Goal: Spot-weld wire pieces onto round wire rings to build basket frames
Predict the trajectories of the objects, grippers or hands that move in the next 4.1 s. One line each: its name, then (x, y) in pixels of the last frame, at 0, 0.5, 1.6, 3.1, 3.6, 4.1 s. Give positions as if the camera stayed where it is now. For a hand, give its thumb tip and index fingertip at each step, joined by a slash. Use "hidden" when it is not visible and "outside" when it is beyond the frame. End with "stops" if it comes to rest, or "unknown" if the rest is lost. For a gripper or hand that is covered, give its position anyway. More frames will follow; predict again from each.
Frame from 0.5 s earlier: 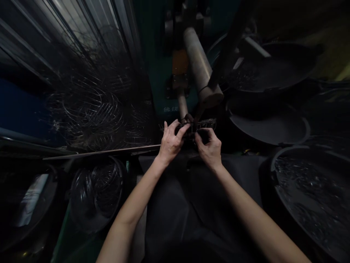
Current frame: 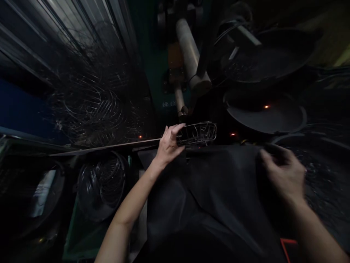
round wire basket frame: (196, 134) (198, 154) (197, 153) (162, 151) (165, 148) (173, 148)
left hand: (181, 140)/(183, 123) (187, 156)/(184, 130) (191, 158)/(189, 134) (162, 161)/(167, 151) unknown

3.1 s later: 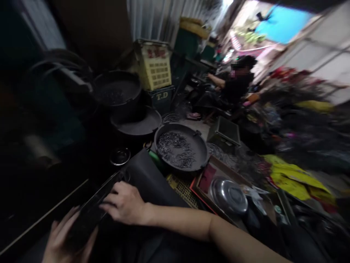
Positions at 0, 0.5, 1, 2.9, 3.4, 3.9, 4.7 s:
round wire basket frame: (98, 207) (101, 198) (112, 189) (145, 173) (135, 173) (128, 163) (122, 152)
right hand: (105, 203)/(107, 197) (96, 205)/(104, 195) (112, 188)/(116, 188) unknown

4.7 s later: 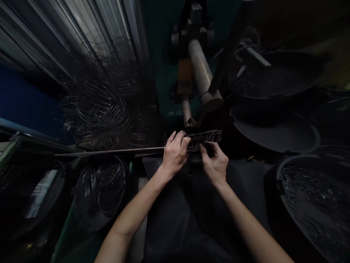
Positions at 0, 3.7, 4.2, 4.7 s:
round wire basket frame: (200, 139) (158, 140) (160, 140) (166, 150)
left hand: (184, 146)/(190, 141) (134, 153)/(121, 146) (136, 157)/(122, 146) (145, 161)/(127, 147)

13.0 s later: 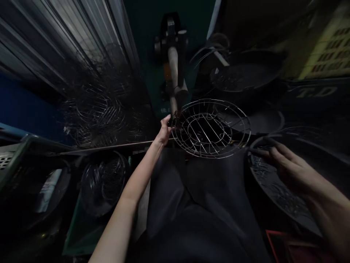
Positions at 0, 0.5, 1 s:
round wire basket frame: hidden (203, 160) (167, 174)

